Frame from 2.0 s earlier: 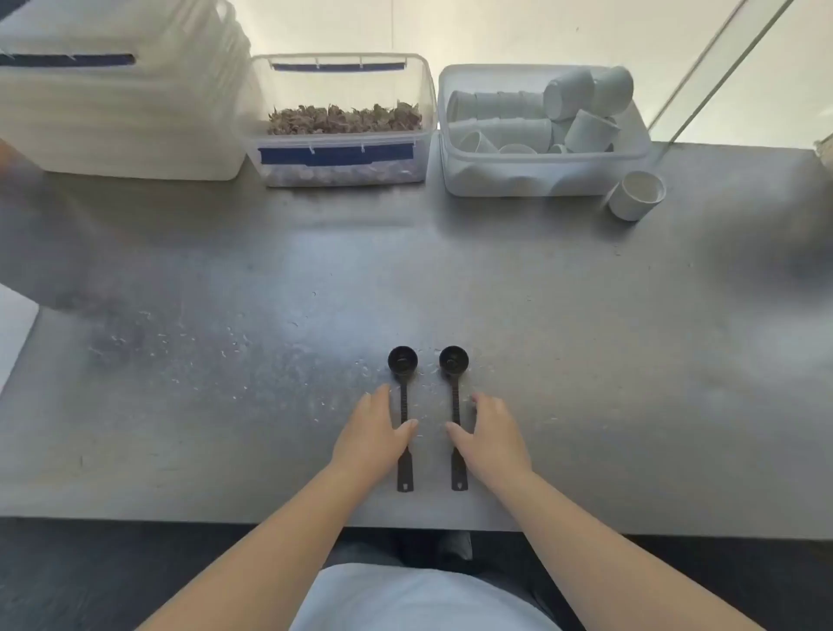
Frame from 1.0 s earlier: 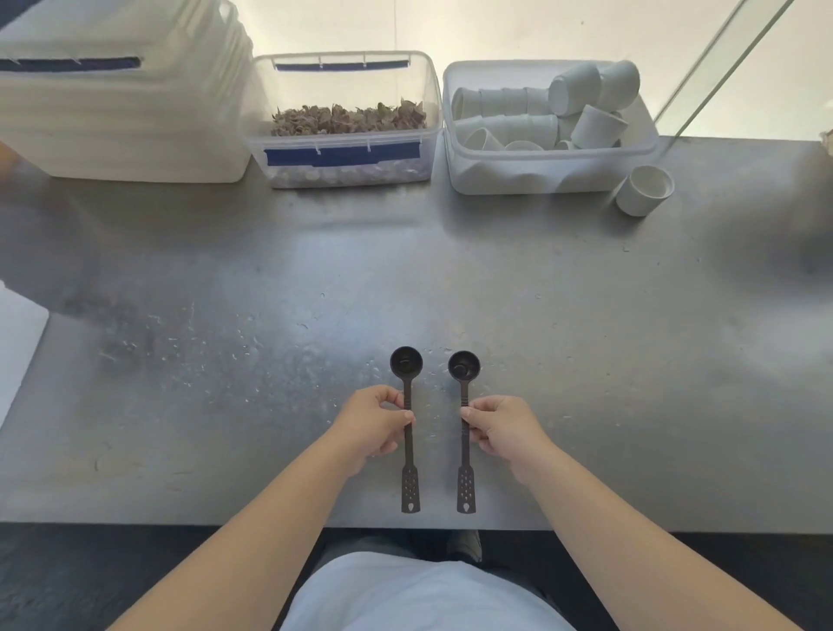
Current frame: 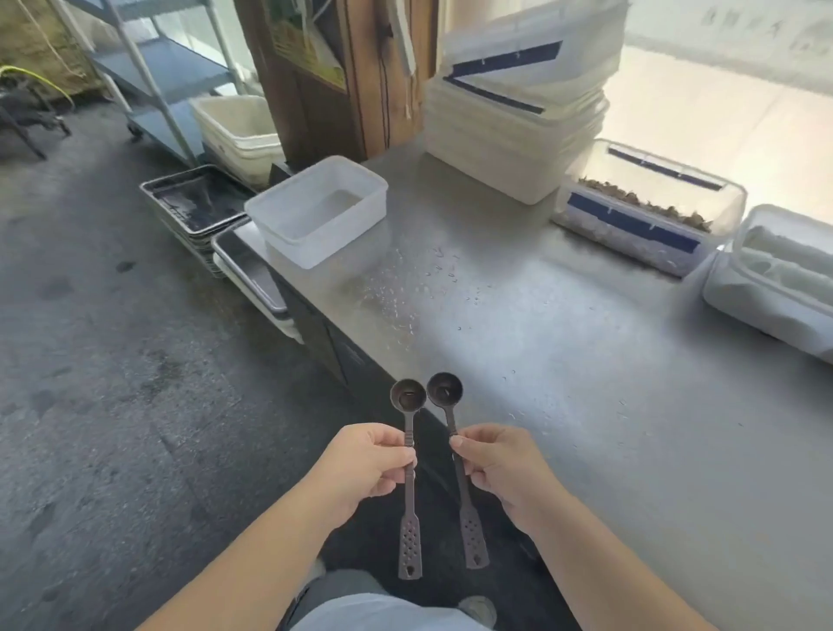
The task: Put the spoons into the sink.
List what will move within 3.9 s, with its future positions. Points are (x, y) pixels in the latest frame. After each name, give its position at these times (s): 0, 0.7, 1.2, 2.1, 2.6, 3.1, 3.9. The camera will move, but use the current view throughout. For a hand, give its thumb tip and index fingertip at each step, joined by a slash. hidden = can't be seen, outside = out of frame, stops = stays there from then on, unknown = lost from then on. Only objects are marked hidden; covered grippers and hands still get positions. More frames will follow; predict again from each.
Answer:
dark brown long-handled measuring spoon: (410, 477) outside outside outside outside outside outside
dark brown long-handled measuring spoon: (461, 470) (18, 531) outside outside outside outside outside
left hand: (410, 455)/(413, 452) outside outside outside outside outside outside
right hand: (449, 438)/(447, 446) (5, 510)/outside outside outside outside outside outside

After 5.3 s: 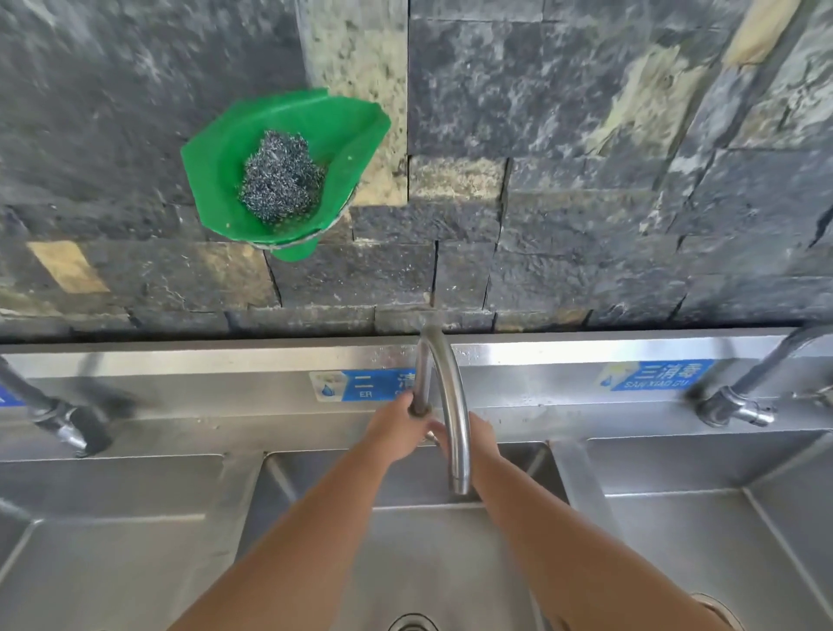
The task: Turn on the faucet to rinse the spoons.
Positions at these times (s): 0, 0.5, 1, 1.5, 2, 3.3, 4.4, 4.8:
dark brown long-handled measuring spoon: hidden hidden (448, 623) (448, 623) (448, 623) outside outside outside
left hand: (427, 419)/(423, 401) (419, 412)/(423, 410) (416, 411)/(420, 413) (415, 413)/(422, 413) (423, 420)/(429, 407) outside (450, 601)/(454, 598) (451, 589)/(450, 594)
right hand: (447, 427)/(449, 430) (454, 429)/(447, 429) (453, 430)/(450, 424) (454, 427)/(449, 433) (451, 446)/(450, 449) outside outside outside

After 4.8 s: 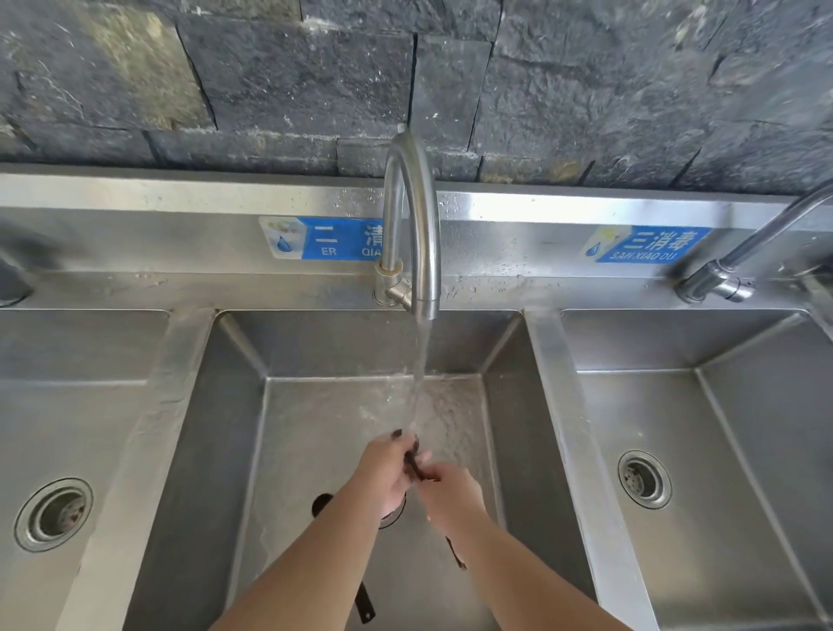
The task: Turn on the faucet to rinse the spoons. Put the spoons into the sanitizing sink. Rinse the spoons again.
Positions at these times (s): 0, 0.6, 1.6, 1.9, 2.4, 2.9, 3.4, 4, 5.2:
dark brown long-handled measuring spoon: (328, 514) (328, 514) (328, 514) (328, 514) (328, 514) (328, 514) (328, 514) (328, 514) (338, 565)
dark brown long-handled measuring spoon: (428, 492) (410, 446) (423, 466) (434, 505) (445, 511) (552, 515) (714, 534) (637, 560) (638, 521)
left hand: (414, 440)/(413, 444) (400, 416)/(402, 420) (415, 442)/(423, 448) (418, 456)/(417, 455) (445, 484)/(458, 488) (549, 494)/(557, 482) (734, 523)/(726, 512) (651, 555)/(651, 556) (341, 537)/(347, 538)
right hand: (427, 484)/(412, 489) (402, 443)/(401, 444) (437, 497)/(419, 482) (458, 561)/(444, 566) (448, 540)/(438, 519) (554, 556)/(544, 548) (715, 545)/(719, 542) (658, 561)/(650, 547) (365, 551)/(367, 561)

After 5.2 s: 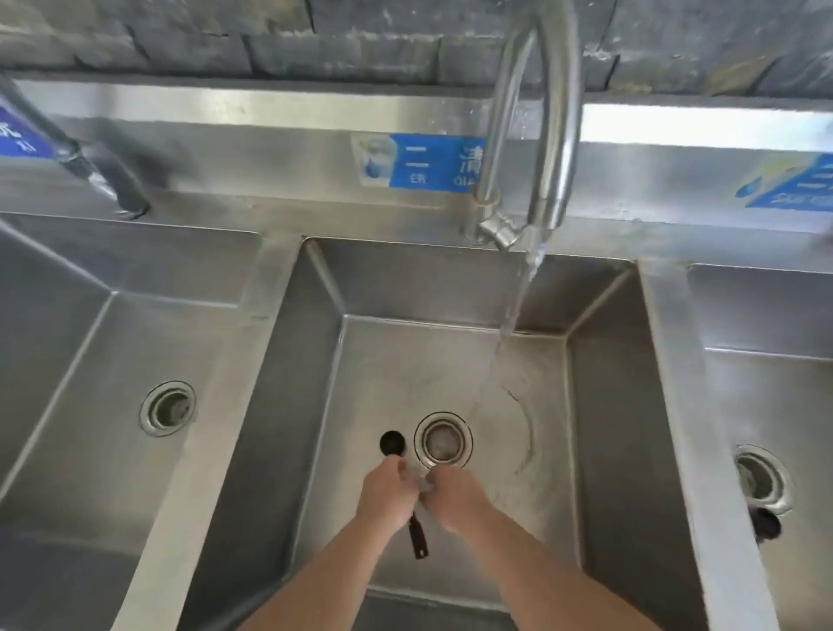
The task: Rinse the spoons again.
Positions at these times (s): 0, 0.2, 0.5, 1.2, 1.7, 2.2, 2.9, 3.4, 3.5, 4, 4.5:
dark brown long-handled measuring spoon: (406, 494) (408, 493) (409, 496) (472, 471) (480, 467) (482, 471) (461, 390) (478, 476) (481, 478) (484, 471) (492, 469)
left hand: (406, 472)/(412, 475) (389, 468)/(394, 469) (399, 468)/(402, 475) (478, 446)/(479, 451) (471, 425)/(476, 408) (464, 387)/(476, 405) (457, 398)/(466, 391) (473, 441)/(486, 445) (474, 444)/(485, 444) (476, 420)/(477, 417) (479, 423)/(480, 423)
right hand: (428, 490)/(430, 501) (400, 491)/(399, 491) (400, 488)/(396, 486) (473, 455)/(464, 463) (482, 453)/(473, 455) (483, 462)/(471, 459) (452, 384)/(445, 386) (484, 474)/(469, 470) (485, 478)/(471, 470) (487, 480)/(470, 467) (491, 470)/(483, 469)

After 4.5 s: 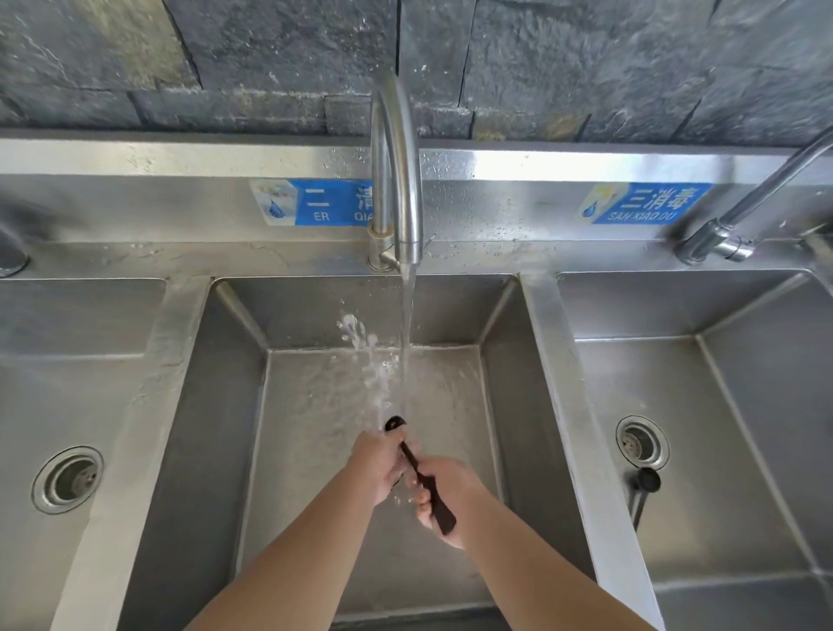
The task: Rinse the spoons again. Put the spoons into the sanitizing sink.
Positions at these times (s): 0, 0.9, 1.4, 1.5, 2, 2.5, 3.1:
dark brown long-handled measuring spoon: (420, 475) (524, 534) (687, 484) (698, 485) (639, 484) (608, 491) (682, 494)
left hand: (405, 434)/(406, 434) (532, 488)/(536, 496) (671, 460)/(675, 458) (680, 462)/(688, 458) (640, 477)/(639, 471) (608, 481)/(601, 476) (686, 443)/(658, 407)
right hand: (417, 476)/(409, 476) (508, 520)/(516, 520) (677, 483)/(675, 483) (688, 483)/(690, 484) (641, 482)/(640, 492) (614, 483)/(612, 493) (675, 461)/(677, 418)

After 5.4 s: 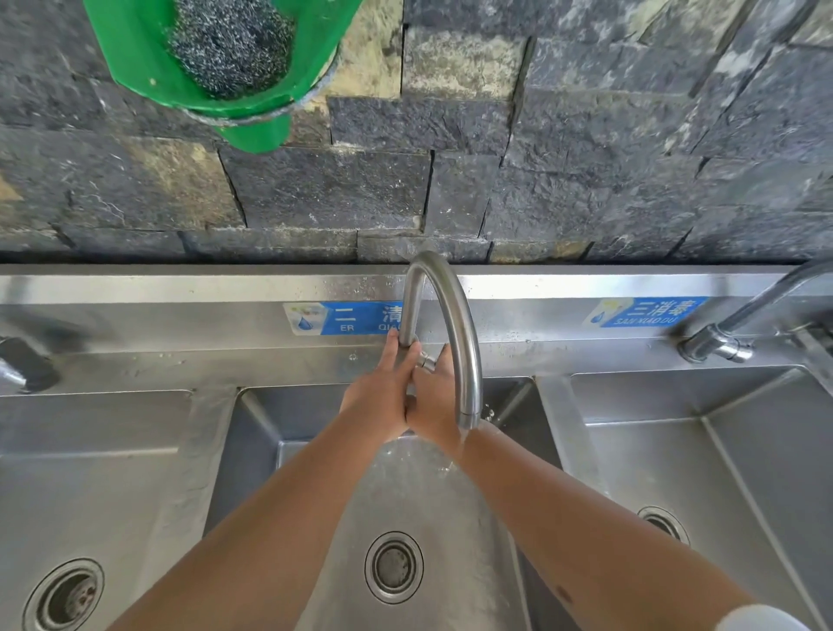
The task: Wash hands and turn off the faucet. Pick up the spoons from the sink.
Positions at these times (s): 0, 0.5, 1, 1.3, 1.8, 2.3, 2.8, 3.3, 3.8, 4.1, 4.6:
dark brown long-handled measuring spoon: (641, 583) (641, 583) (641, 583) (641, 583) (641, 583) (641, 583) (641, 583) (641, 583) (639, 594) (653, 587) (753, 595)
dark brown long-handled measuring spoon: outside outside outside outside outside outside outside outside (664, 629) (687, 613) outside
left hand: (414, 412)/(422, 337) (411, 410)/(423, 337) (411, 437)/(418, 376) (421, 486)/(413, 424) (410, 630)/(382, 536) outside/(450, 603) outside/(680, 580) (699, 618)/(681, 577) (644, 586)/(632, 579) (655, 572)/(652, 575) (751, 563)/(769, 567)

